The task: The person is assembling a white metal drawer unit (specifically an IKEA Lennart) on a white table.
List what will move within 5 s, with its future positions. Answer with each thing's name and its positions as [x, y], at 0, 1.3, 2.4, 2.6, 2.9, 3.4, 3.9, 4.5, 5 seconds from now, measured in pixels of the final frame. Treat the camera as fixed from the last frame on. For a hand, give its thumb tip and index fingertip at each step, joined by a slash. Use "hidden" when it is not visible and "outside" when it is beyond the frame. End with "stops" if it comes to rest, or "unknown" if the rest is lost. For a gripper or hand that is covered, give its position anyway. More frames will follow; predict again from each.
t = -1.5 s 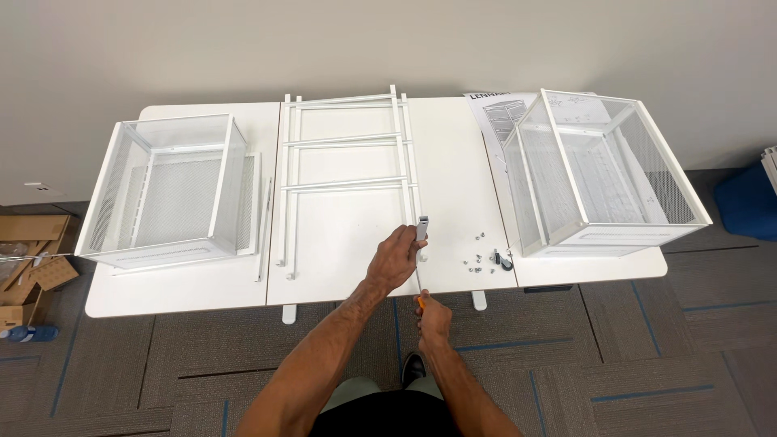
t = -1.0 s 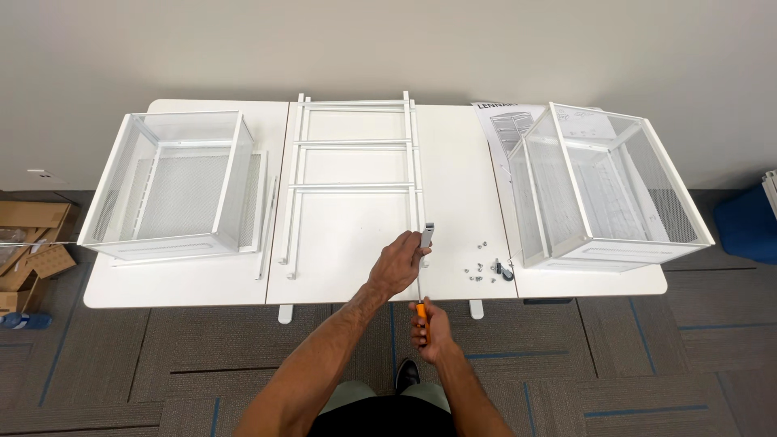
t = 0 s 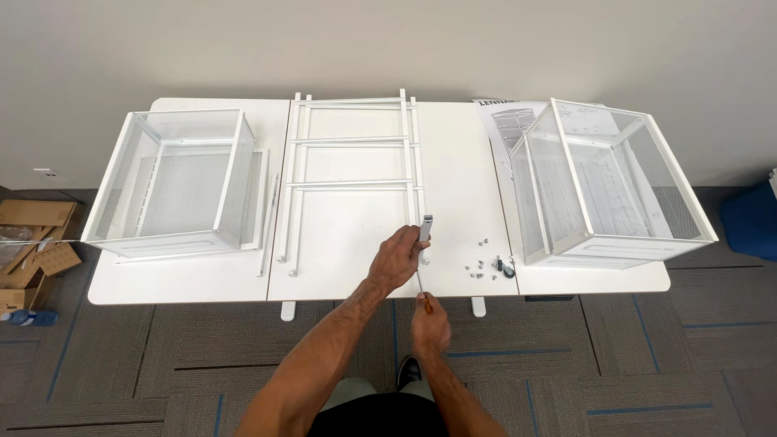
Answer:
orange-handled screwdriver: [425, 299] [425, 301] [420, 305] [421, 305] [419, 307] [455, 325] [503, 331] [497, 320] [371, 396]
white metal crossbar: [425, 234] [425, 237] [426, 237] [424, 237] [423, 240] [421, 245] stops
small silver screw: hidden hidden hidden hidden hidden hidden hidden [474, 287] [343, 356]
left hand: [426, 241]/[420, 241] [428, 243]/[421, 244] [428, 244]/[421, 243] [428, 244]/[422, 243] [427, 246]/[421, 245] [427, 256]/[419, 238] [459, 281]/[463, 275] [465, 283]/[467, 282] [337, 348]/[342, 342]
right hand: [422, 294]/[425, 294] [418, 298]/[419, 301] [425, 297]/[413, 302] [425, 297]/[415, 302] [424, 296]/[412, 301] [454, 314]/[440, 316] [503, 324]/[490, 320] [501, 324]/[490, 312] [370, 405]/[366, 385]

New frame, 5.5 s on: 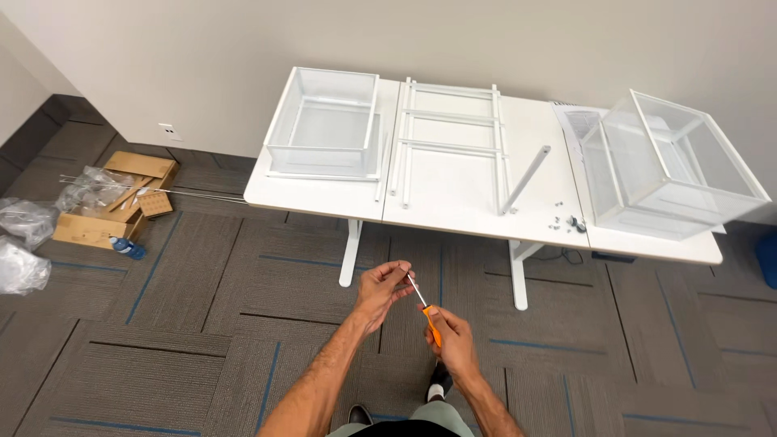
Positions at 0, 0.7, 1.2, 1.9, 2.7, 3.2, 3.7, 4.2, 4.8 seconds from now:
orange-handled screwdriver: [427, 311] [502, 276] [568, 240] [584, 234] [581, 237] [555, 238] [520, 237] [547, 243] [586, 241]
white metal crossbar: [524, 180] [524, 180] [524, 180] [524, 180] [532, 170] stops
small silver screw: [408, 274] [494, 239] [570, 213] [579, 210] [576, 211] [552, 211] [522, 208] [549, 215] [579, 216]
left hand: [405, 266]/[412, 266] [494, 237]/[500, 237] [577, 204]/[577, 207] [550, 242]/[549, 243] [514, 196]/[516, 195] [486, 230]/[486, 225] [372, 290]/[376, 294] [425, 269]/[429, 269] [501, 264]/[501, 266]
right hand: [433, 309]/[417, 307] [504, 280]/[497, 278] [569, 244]/[561, 239] [584, 238]/[578, 234] [584, 241]/[577, 238] [557, 242]/[551, 238] [520, 240]/[516, 236] [548, 246]/[544, 244] [586, 245]/[580, 243]

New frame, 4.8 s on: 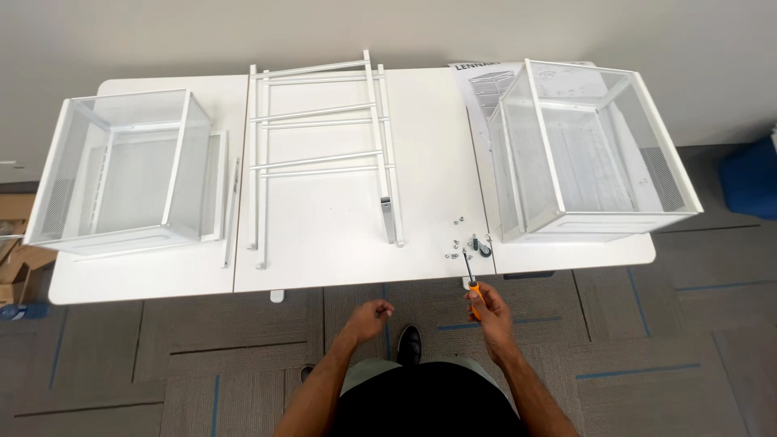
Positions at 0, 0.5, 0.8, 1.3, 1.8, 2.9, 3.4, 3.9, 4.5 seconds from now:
orange-handled screwdriver: [474, 285] [477, 281] [482, 279] [490, 274] [456, 270] [362, 302] [352, 289] [346, 290] [339, 290]
white metal crossbar: [231, 212] [231, 212] [231, 212] [231, 212] [231, 212] [234, 215] [206, 199] [224, 204] [245, 229]
small silver screw: [465, 251] [469, 244] [475, 243] [485, 238] [450, 235] [368, 264] [348, 251] [340, 255] [334, 253]
left hand: [389, 312]/[392, 312] [403, 277]/[403, 280] [382, 258]/[379, 256] [411, 269]/[407, 274] [358, 271]/[358, 275] [236, 259]/[234, 253] [239, 247]/[235, 244] [241, 243]/[234, 241] [252, 249]/[248, 247]
right hand: [473, 293]/[469, 286] [479, 286]/[475, 280] [480, 282]/[477, 276] [489, 277]/[486, 272] [454, 274]/[452, 268] [360, 307]/[361, 302] [348, 292]/[352, 288] [342, 294]/[347, 290] [333, 293]/[339, 289]

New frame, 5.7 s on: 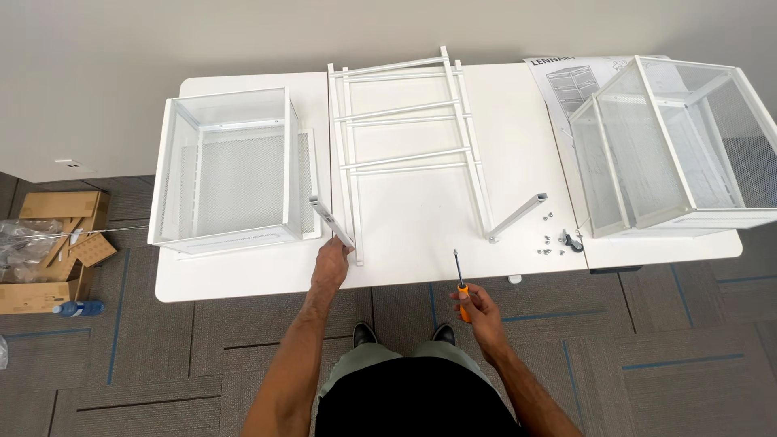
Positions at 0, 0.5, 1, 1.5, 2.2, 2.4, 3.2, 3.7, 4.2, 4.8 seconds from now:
orange-handled screwdriver: [463, 289] [466, 286] [465, 284] [462, 283] [470, 286] [470, 288] [449, 301] [410, 309] [405, 308] [403, 307]
white ladder-like side frame: [401, 137] [400, 138] [405, 137] [406, 136] [411, 144] [413, 143] [416, 142] [423, 145] stops
white metal crossbar: [333, 223] [337, 234] [342, 230] [352, 230] [368, 245] [367, 244] [378, 237] stops
small silver screw: [455, 252] [460, 251] [458, 248] [453, 247] [460, 250] [463, 251] [431, 269] [391, 271] stops
left hand: [351, 246]/[346, 247] [352, 248]/[346, 245] [355, 250]/[349, 250] [358, 252]/[353, 245] [377, 261]/[372, 260] [384, 263]/[378, 259] [393, 254]/[387, 251] [395, 255]/[391, 258] [392, 255]/[389, 250] [391, 255]/[389, 251]
right hand: [463, 291]/[459, 287] [466, 291]/[463, 285] [465, 288]/[462, 284] [463, 287]/[459, 282] [470, 289]/[465, 285] [471, 291]/[466, 287] [449, 306]/[448, 300] [408, 312]/[411, 309] [403, 311]/[405, 311] [403, 311]/[404, 310]

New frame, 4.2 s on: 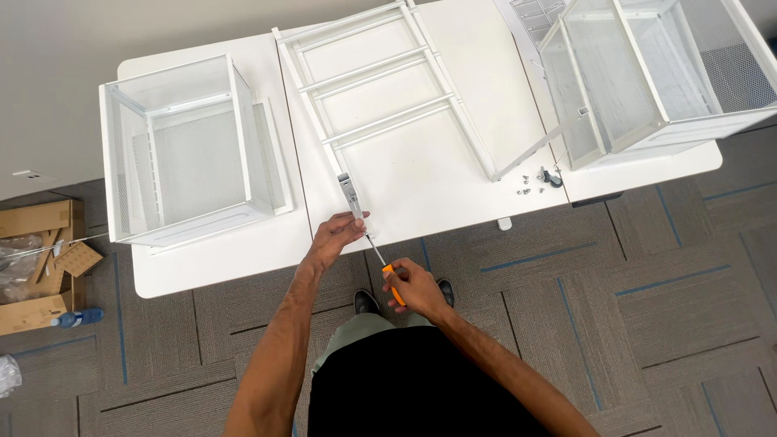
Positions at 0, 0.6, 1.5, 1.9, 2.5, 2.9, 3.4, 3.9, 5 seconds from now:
left hand: [368, 218]/[366, 214] [366, 219]/[365, 215] [366, 218]/[363, 215] [361, 222]/[360, 217] [353, 203]/[352, 207] [355, 204]/[359, 210] [356, 204]/[363, 209] [357, 205]/[363, 211] [358, 211]/[364, 215]
right hand: [385, 273]/[389, 272] [384, 272]/[387, 271] [381, 270]/[386, 268] [380, 267]/[382, 266] [382, 266]/[380, 266] [388, 259]/[380, 263] [390, 258]/[375, 265] [395, 260]/[384, 270] [386, 265]/[387, 269]

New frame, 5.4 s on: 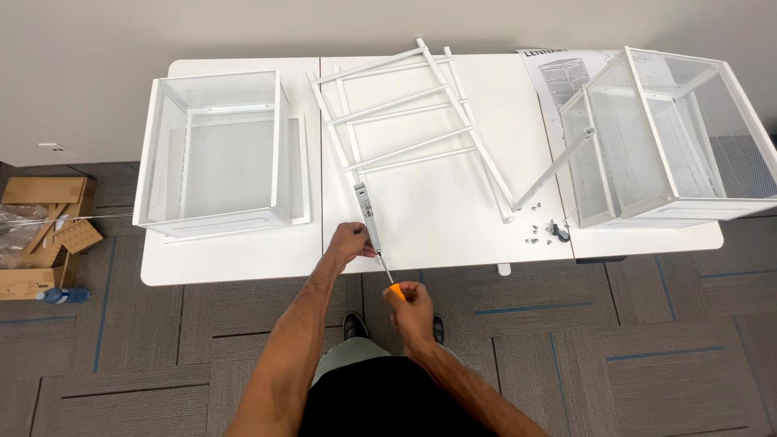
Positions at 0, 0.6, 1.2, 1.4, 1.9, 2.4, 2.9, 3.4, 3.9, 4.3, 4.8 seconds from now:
white ladder-like side frame: [402, 127] [398, 128] [399, 128] [397, 128] [398, 125] [396, 127] [396, 128] [394, 128] [386, 129] stops
right hand: [385, 285]/[394, 290] [389, 283]/[386, 290] [393, 280]/[378, 290] [383, 290]/[388, 289] [398, 284]/[385, 290] [391, 286]/[391, 286] [391, 282]/[382, 287] [397, 282]/[390, 288] [384, 291]/[387, 288] [389, 282]/[376, 292] [386, 294]/[389, 289]

